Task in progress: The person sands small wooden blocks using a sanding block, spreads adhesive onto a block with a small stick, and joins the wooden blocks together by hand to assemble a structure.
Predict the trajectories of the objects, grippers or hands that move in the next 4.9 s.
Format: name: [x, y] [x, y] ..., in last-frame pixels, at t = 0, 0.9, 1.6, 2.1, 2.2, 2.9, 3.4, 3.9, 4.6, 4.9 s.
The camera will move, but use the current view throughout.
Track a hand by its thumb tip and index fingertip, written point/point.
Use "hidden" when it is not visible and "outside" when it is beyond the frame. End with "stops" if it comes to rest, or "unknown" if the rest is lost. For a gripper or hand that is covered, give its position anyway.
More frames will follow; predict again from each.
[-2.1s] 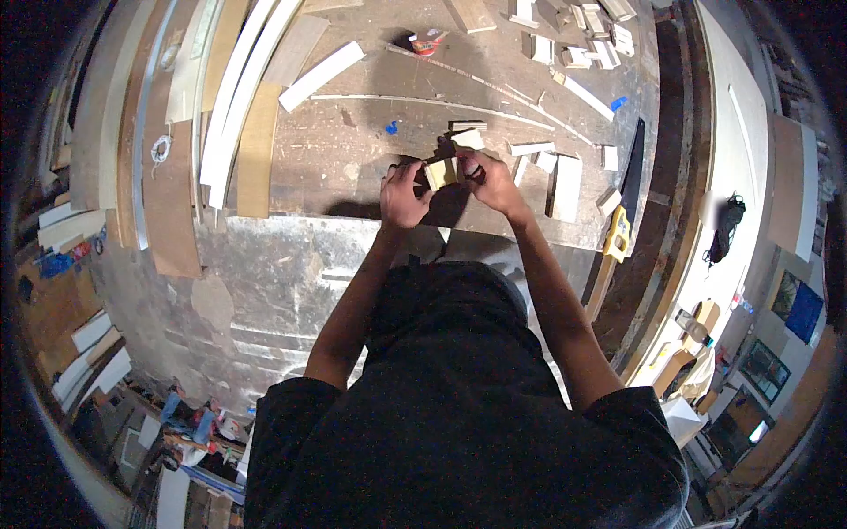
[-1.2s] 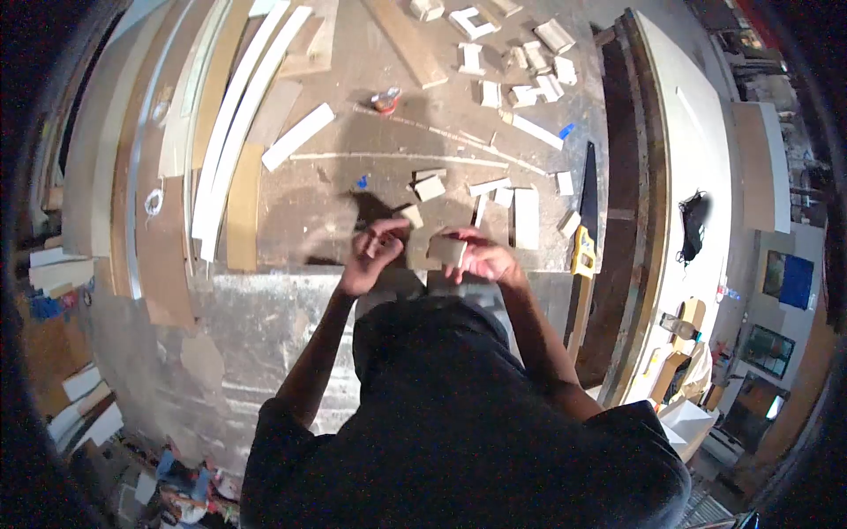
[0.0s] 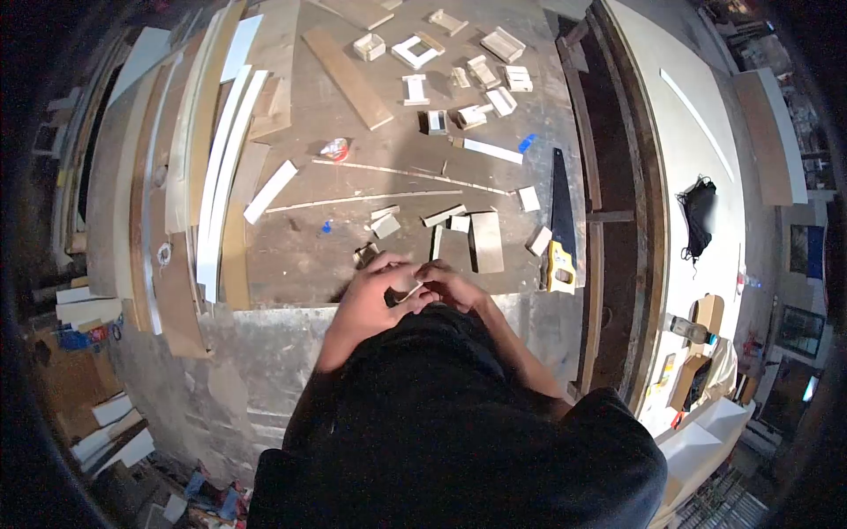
small plywood block: [412, 290] [447, 236] [519, 247] [506, 226] [490, 208] [476, 190] [481, 194] [480, 196] [492, 239] [498, 244]
long wooden sanding block: [486, 242] [515, 231] [532, 233] [516, 224] [518, 234] [501, 207] [506, 217] [538, 214] [520, 223] [538, 213]
left hand: [422, 299]/[418, 267] [466, 248]/[454, 211] [518, 258]/[514, 243] [504, 235]/[495, 212] [493, 222]/[484, 202] [486, 206]/[461, 207] [508, 200]/[482, 158] [507, 217]/[474, 170] [504, 243]/[492, 240] [495, 243]/[485, 236]
right hand: [422, 271]/[411, 277] [509, 255]/[523, 250] [564, 290]/[554, 214] [557, 291]/[540, 212] [548, 292]/[533, 214] [503, 261]/[530, 178] [518, 271]/[533, 189] [558, 263]/[551, 198] [531, 289]/[554, 200] [546, 265]/[571, 196]

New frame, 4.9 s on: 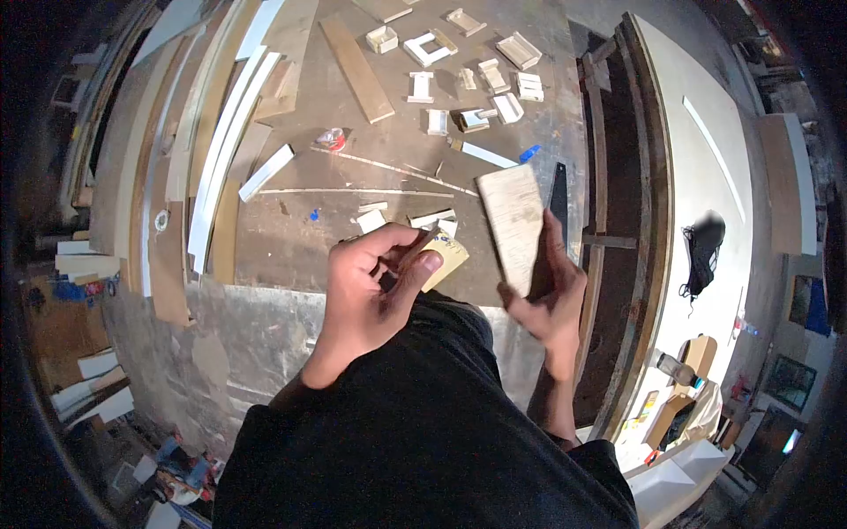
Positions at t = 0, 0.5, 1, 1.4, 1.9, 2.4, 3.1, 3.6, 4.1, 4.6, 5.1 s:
small plywood block: [442, 258] [434, 250] [421, 243] [430, 262] [433, 251] [428, 254] [432, 270] [422, 264] [412, 265] [427, 255] [431, 243]
long wooden sanding block: [512, 229] [480, 245] [506, 260] [482, 250] [473, 232] [520, 241] [472, 257] [479, 262] [464, 268] [453, 223] [466, 229]
left hand: [437, 256]/[430, 248] [437, 240]/[431, 238] [412, 242]/[408, 237] [432, 273]/[426, 250] [445, 266]/[439, 249] [435, 268]/[421, 242] [439, 274]/[429, 245] [430, 267]/[422, 242] [416, 252]/[405, 236] [438, 265]/[428, 248] [433, 232]/[423, 231]
right hand: [504, 287]/[547, 215] [475, 317]/[520, 227] [485, 322]/[540, 241] [472, 316]/[521, 229] [464, 308]/[511, 218] [509, 302]/[549, 217] [486, 338]/[491, 242] [494, 345]/[498, 245] [478, 343]/[477, 259] [488, 329]/[473, 229] [480, 318]/[475, 218]

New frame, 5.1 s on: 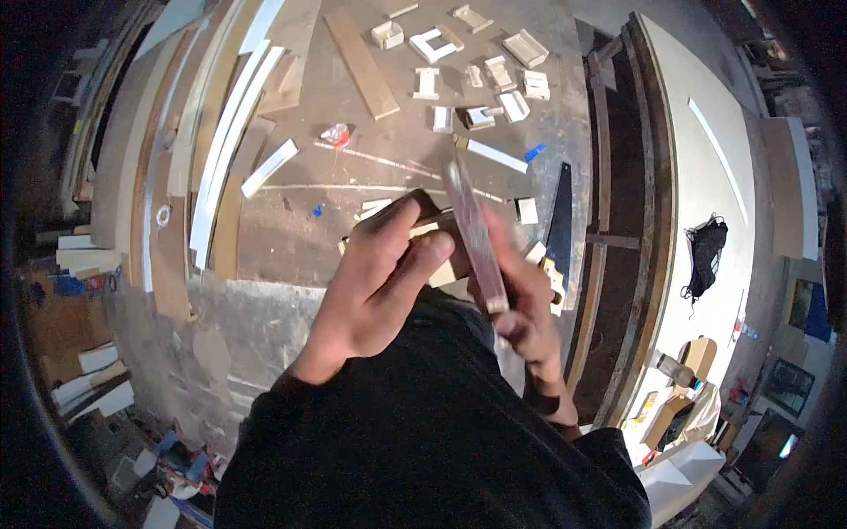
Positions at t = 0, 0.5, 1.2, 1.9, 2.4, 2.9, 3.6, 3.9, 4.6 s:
small plywood block: [441, 247] [457, 281] [426, 239] [411, 237] [432, 240] [457, 212] [429, 231] [453, 239] [421, 230]
long wooden sanding block: [475, 233] [492, 187] [483, 252] [473, 256] [477, 258] [490, 254] [503, 247] [500, 245] [496, 252]
left hand: [444, 236]/[433, 234] [460, 266]/[450, 246] [443, 245]/[436, 237] [406, 237]/[419, 226] [452, 266]/[450, 238] [461, 243]/[456, 209] [438, 237]/[446, 225] [445, 256]/[454, 253] [443, 260]/[417, 200]
right hand: [488, 323]/[484, 221] [495, 252]/[501, 180] [513, 343]/[503, 246] [478, 343]/[503, 236] [448, 333]/[506, 227] [467, 341]/[509, 241] [503, 332]/[525, 231] [490, 328]/[526, 229] [497, 325]/[521, 235]

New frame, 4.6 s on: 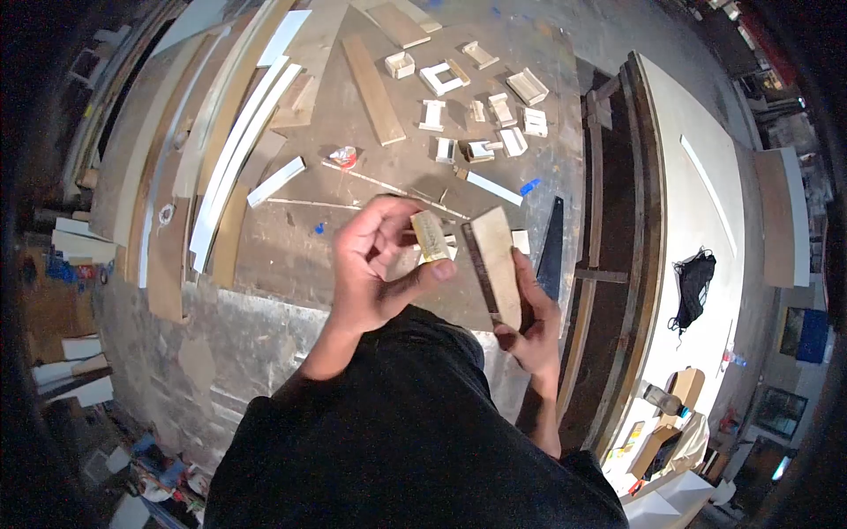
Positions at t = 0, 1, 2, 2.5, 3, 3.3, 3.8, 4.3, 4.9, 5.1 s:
small plywood block: [430, 238] [450, 278] [418, 258] [404, 251] [410, 265] [410, 285] [423, 275] [407, 274] [433, 273] [412, 262]
long wooden sanding block: [492, 267] [505, 282] [500, 280] [465, 273] [505, 268] [459, 276] [468, 270] [465, 285] [476, 246] [466, 266]
left hand: [448, 265]/[428, 212] [454, 301]/[458, 243] [412, 276]/[406, 229] [415, 270]/[405, 235] [414, 274]/[406, 251] [433, 294]/[428, 273] [448, 300]/[445, 279] [435, 294]/[421, 271] [445, 281]/[424, 265] [420, 268]/[411, 255]
right hand: [491, 331]/[515, 255] [489, 359]/[530, 269] [504, 331]/[513, 271] [453, 344]/[479, 261] [503, 339]/[529, 250] [474, 364]/[492, 262] [485, 358]/[494, 261] [488, 372]/[492, 268] [483, 293]/[499, 247] [467, 293]/[482, 262]

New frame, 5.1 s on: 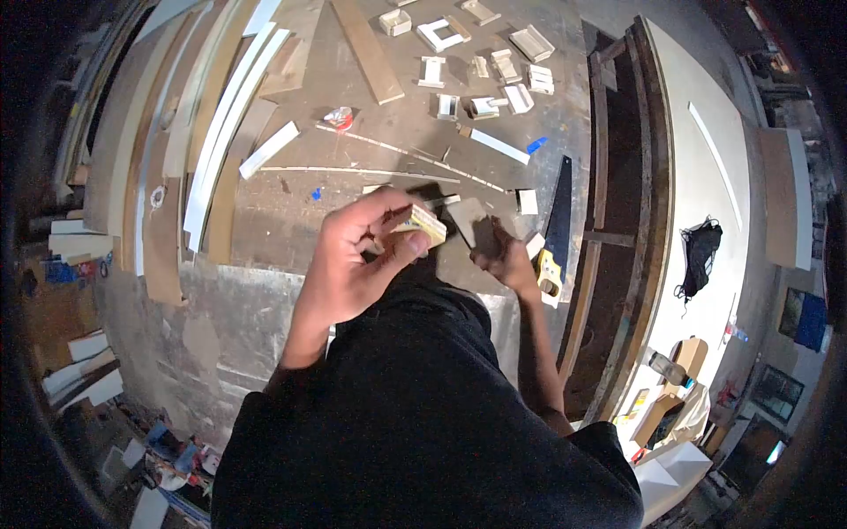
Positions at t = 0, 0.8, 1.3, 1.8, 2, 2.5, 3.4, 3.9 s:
small plywood block: [421, 227] [410, 263] [423, 255] [410, 250] [383, 230] [357, 222] [284, 207] [256, 206]
left hand: [432, 234]/[420, 219] [426, 265]/[413, 246] [427, 279]/[428, 257] [386, 290]/[383, 273] [349, 280]/[347, 269] [304, 269]/[301, 260] [265, 202]/[279, 195] [238, 210]/[257, 196]
right hand: [476, 257]/[491, 223] [481, 261]/[499, 234] [425, 280]/[427, 241] [410, 269]/[410, 233] [386, 246]/[381, 217] [358, 226]/[354, 207] [276, 231]/[286, 193] [266, 217]/[272, 203]

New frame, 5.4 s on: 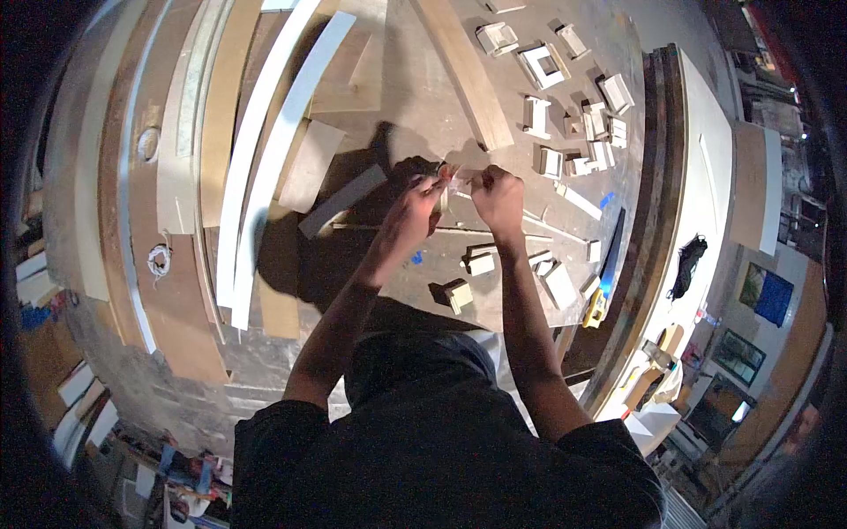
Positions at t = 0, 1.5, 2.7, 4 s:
small plywood block: [434, 196] [446, 199] [450, 266] [576, 497]
small flat glue stick: [462, 181] [474, 176] [558, 301] [589, 473]
left hand: [439, 211]/[451, 173] [444, 219]/[463, 189] [442, 278]/[453, 232] outside/[592, 449]
right hand: [480, 175]/[485, 181] [487, 181]/[484, 175] [591, 325]/[591, 322] [590, 510]/[599, 512]

